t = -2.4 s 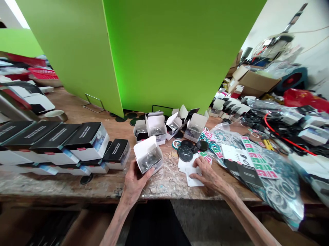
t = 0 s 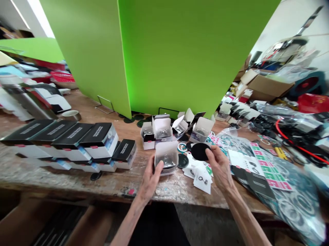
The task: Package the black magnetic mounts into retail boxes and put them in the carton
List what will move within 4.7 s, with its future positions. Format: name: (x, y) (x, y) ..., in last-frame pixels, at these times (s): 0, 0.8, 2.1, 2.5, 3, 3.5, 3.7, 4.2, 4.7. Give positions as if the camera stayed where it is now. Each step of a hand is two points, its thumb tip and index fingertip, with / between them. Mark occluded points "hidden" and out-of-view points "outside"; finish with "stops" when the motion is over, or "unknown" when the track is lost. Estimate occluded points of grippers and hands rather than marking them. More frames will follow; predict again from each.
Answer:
black and white retail box: (167, 159) (166, 159) (166, 165) (166, 165) (149, 150) (119, 141) stops
black and white retail box: (163, 132) (163, 132) (163, 132) (163, 132) (163, 132) (163, 132) (162, 132) (162, 151) (156, 157)
black round mounting disc: (200, 152) (162, 158) hidden hidden hidden hidden hidden hidden hidden
left hand: (161, 163)/(159, 153) (159, 165)/(161, 154) (161, 169)/(164, 160) (159, 172)/(164, 164) (146, 164)/(143, 154) (133, 165)/(131, 158) (152, 170)/(154, 166) (164, 163)/(156, 148) (158, 169)/(150, 157)
right hand: (206, 150)/(202, 150) (172, 158)/(166, 151) (173, 170)/(167, 158) (174, 172)/(168, 161) (156, 155)/(159, 142) (161, 140)/(159, 136) (165, 144)/(160, 141) (169, 164)/(163, 162) (203, 179)/(207, 175)

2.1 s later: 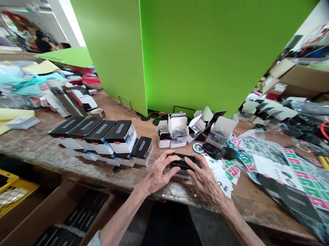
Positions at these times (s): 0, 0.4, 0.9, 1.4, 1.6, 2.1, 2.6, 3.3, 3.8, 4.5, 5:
black and white retail box: (182, 165) (182, 165) (166, 148) (138, 137) stops
black and white retail box: (179, 131) (179, 131) (179, 131) (179, 131) (178, 130) (178, 150) (171, 155) (172, 157) (179, 157) (183, 157) (180, 158)
black round mounting disc: (209, 160) (209, 160) (209, 160) (209, 160) (209, 160) (209, 160) (209, 160) (199, 162) (204, 152) (167, 165) hidden
white instruction leaflet: hidden hidden hidden hidden (221, 184) (221, 184) (222, 186) (196, 159) hidden hidden hidden
left hand: (178, 168)/(181, 160) (175, 171)/(181, 163) (164, 162)/(162, 152) (152, 162)/(150, 155) (169, 168)/(171, 164) (180, 162)/(172, 147) (174, 167)/(166, 155) (174, 168)/(167, 156) (174, 160)/(173, 149) (172, 167)/(172, 151) (174, 164)/(174, 154)
right hand: (190, 171)/(184, 158) (191, 173)/(185, 160) (174, 154)/(177, 141) (178, 139)/(175, 134) (181, 142)/(176, 140) (186, 164)/(179, 161) (223, 183)/(226, 180) (194, 164)/(194, 161) (208, 155)/(203, 149) (185, 160)/(177, 154) (193, 160)/(193, 148)

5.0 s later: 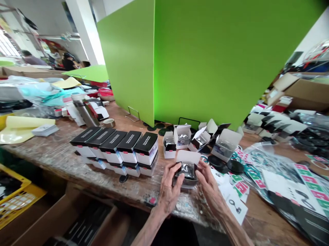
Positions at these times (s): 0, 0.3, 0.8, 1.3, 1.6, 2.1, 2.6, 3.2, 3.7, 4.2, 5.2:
black and white retail box: (186, 170) (186, 175) (186, 175) (186, 176) (159, 143) (92, 124) (96, 125) stops
black and white retail box: (170, 145) (170, 145) (170, 145) (170, 145) (170, 145) (170, 145) (170, 145) (181, 170) (180, 173) (179, 171) (190, 172)
white instruction leaflet: hidden hidden hidden hidden hidden hidden hidden hidden (236, 202) (235, 189) (232, 157)
left hand: (181, 175)/(181, 165) (182, 177)/(181, 164) (181, 176)/(185, 170) (182, 184)/(186, 177) (149, 161)/(145, 149) (88, 127)/(74, 116) (172, 190)/(175, 184) (181, 184)/(171, 161) (188, 182)/(178, 171) (186, 182)/(175, 171) (187, 173)/(184, 163)
right hand: (200, 172)/(200, 160) (195, 179)/(194, 169) (197, 179)/(189, 168) (199, 187)/(191, 174) (167, 149)/(167, 133) (111, 132)/(104, 121) (175, 149)/(171, 137) (199, 172)/(191, 171) (238, 207)/(239, 195) (257, 170)/(249, 166) (237, 169)/(233, 161)

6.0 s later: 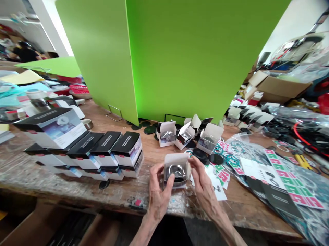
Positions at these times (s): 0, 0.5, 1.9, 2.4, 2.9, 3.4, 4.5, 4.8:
black and white retail box: (177, 171) (177, 175) (161, 169) (147, 161) stops
black and white retail box: (185, 136) (185, 136) (185, 136) (185, 136) (175, 157) (168, 167) (170, 167) (178, 167)
left hand: (171, 176)/(163, 163) (170, 177)/(168, 167) (162, 178)/(162, 167) (166, 184)/(169, 174) (178, 166)/(172, 157) (174, 178)/(165, 165) (173, 177)/(164, 163) (172, 170)/(168, 158)
right hand: (191, 173)/(189, 158) (186, 180)/(182, 167) (173, 179)/(171, 163) (181, 152)/(181, 146) (183, 171)/(178, 165) (217, 188)/(221, 181) (229, 157)/(223, 154) (219, 163)/(215, 155)

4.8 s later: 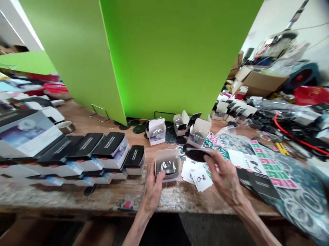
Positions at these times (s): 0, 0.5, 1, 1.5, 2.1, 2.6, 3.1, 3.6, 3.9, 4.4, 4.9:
black and white retail box: (168, 165) (167, 166) (168, 167) (167, 172) (167, 172) (168, 166) (130, 148) stops
black and white retail box: (157, 131) (157, 131) (157, 131) (157, 131) (157, 131) (157, 131) (155, 133) (163, 145) (159, 170) stops
black round mounting disc: (198, 155) (164, 164) hidden hidden hidden hidden hidden hidden hidden hidden hidden
white instruction leaflet: hidden hidden hidden hidden hidden hidden hidden hidden (193, 171) (201, 175) (194, 165)
left hand: (161, 169)/(156, 157) (159, 172)/(158, 159) (161, 174)/(160, 163) (162, 178)/(161, 163) (159, 177)/(163, 169) (165, 179)/(164, 169) (144, 182)/(145, 174) (160, 178)/(150, 165) (158, 175)/(149, 164) stops
right hand: (205, 158)/(201, 151) (170, 167)/(163, 157) (178, 167)/(179, 155) (174, 179)/(172, 165) (176, 177)/(168, 166) (173, 165)/(175, 155) (148, 135)/(150, 130) (172, 140)/(170, 146) (192, 172)/(190, 166) (201, 183)/(202, 176) (204, 162)/(200, 160)

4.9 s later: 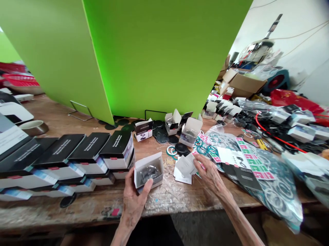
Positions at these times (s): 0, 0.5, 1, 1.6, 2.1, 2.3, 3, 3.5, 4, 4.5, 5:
black and white retail box: (149, 172) (150, 173) (150, 174) (151, 172) (156, 171) (155, 170) (156, 174) (156, 170) (156, 172) (155, 176) (157, 177)
black round mounting disc: (184, 150) (182, 151) (180, 152) (183, 155) (162, 166) (151, 174) (148, 176) hidden hidden hidden hidden
white instruction leaflet: (187, 164) (180, 145) hidden hidden hidden hidden hidden hidden hidden hidden hidden
left hand: (149, 178)/(137, 166) (149, 179)/(137, 167) (149, 180)/(137, 167) (150, 180)/(139, 167) (148, 175)/(143, 162) (149, 178)/(144, 163) (148, 182)/(144, 165) (147, 181)/(140, 168) (145, 179)/(144, 166) (148, 187)/(150, 173) (145, 187)/(151, 176)
right hand: (196, 161)/(192, 159) (178, 150)/(180, 149) (183, 148)/(181, 147) (185, 148)/(183, 149) (170, 168)/(162, 165) (160, 168)/(150, 168) (161, 173)/(148, 169) (158, 183)/(147, 174) (164, 173)/(165, 159) (160, 185)/(156, 170) (163, 183)/(154, 171)

